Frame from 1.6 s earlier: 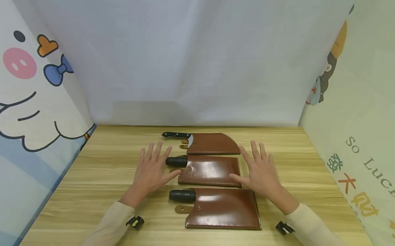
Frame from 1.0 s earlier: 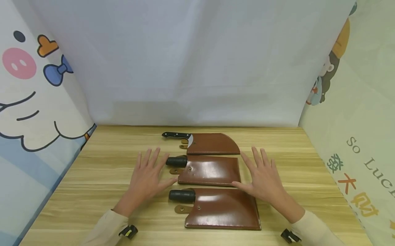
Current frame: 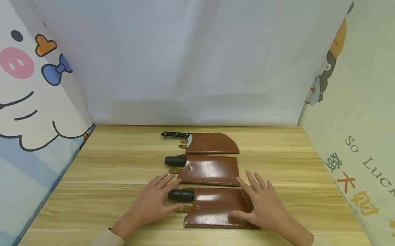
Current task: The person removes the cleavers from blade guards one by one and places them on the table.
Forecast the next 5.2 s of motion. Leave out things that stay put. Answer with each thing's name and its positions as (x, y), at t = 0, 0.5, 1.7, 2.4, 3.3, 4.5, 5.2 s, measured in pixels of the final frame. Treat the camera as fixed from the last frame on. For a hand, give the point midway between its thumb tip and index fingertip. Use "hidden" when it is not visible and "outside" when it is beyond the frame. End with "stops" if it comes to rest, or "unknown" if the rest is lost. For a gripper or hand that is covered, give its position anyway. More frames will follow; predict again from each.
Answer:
right hand: (230, 190) (228, 203) (232, 206) (233, 201) (233, 199) (236, 200) (238, 200)

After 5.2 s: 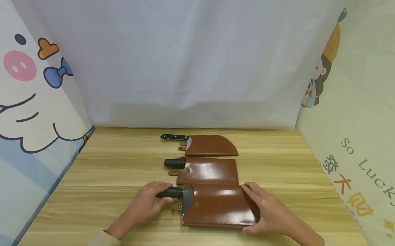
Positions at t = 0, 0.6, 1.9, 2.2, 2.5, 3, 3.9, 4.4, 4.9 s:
black-bladed cleaver: (183, 194) (181, 195) (173, 195) (171, 194) (168, 194) (164, 195) (156, 201) (155, 205) (156, 207)
rectangular brown leather blade guard: (222, 206) (226, 204) (233, 202) (236, 202) (237, 202) (240, 204) (249, 206) (250, 213) (250, 214)
left hand: (173, 189) (168, 187) (158, 185) (155, 184) (153, 184) (148, 185) (137, 190) (136, 194) (137, 195)
right hand: (237, 201) (240, 200) (246, 199) (248, 199) (249, 199) (251, 200) (261, 202) (261, 208) (260, 210)

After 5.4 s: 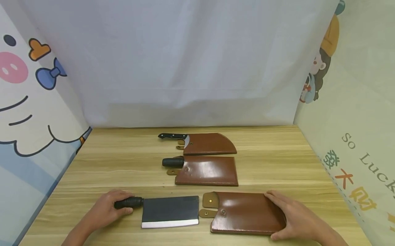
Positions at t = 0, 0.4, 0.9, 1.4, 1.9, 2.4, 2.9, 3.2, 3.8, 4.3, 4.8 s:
left hand: (137, 197) (137, 197) (148, 177) (163, 161) (174, 157) (177, 158) stops
right hand: (260, 208) (259, 206) (251, 186) (237, 170) (225, 166) (219, 167) (219, 168) (218, 169) (218, 168) (220, 168) (221, 167)

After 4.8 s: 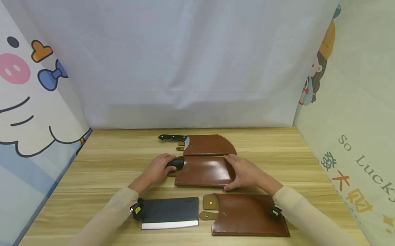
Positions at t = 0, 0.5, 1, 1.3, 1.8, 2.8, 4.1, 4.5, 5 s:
black-bladed cleaver: (180, 163) (180, 164) (180, 163) (180, 162) (180, 164) (180, 165) (177, 167) (174, 165) (171, 165)
rectangular brown leather blade guard: (208, 172) (209, 172) (208, 171) (208, 171) (209, 172) (211, 173) (217, 171) (218, 170) (222, 170)
left hand: (176, 160) (176, 161) (175, 161) (175, 161) (171, 161) (170, 161) (162, 159) (159, 159) (154, 158)
right hand: (220, 168) (222, 168) (222, 167) (222, 168) (223, 169) (224, 169) (229, 168) (231, 167) (234, 167)

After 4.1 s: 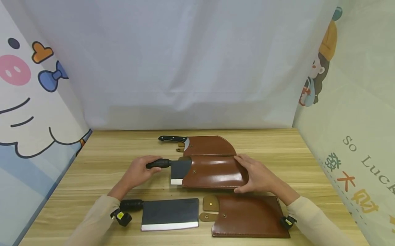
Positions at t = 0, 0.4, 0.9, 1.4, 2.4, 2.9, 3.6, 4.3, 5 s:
black-bladed cleaver: (177, 168) (173, 167) (170, 167) (169, 167) (161, 169) (160, 173) (159, 176) stops
rectangular brown leather blade guard: (217, 172) (219, 172) (222, 171) (226, 172) (237, 171) (244, 172) (245, 174) stops
left hand: (162, 161) (158, 160) (154, 159) (152, 159) (142, 161) (139, 164) (139, 167) (141, 169) (142, 165)
right hand: (230, 170) (232, 168) (235, 168) (239, 169) (250, 169) (256, 170) (256, 170) (255, 173) (253, 164)

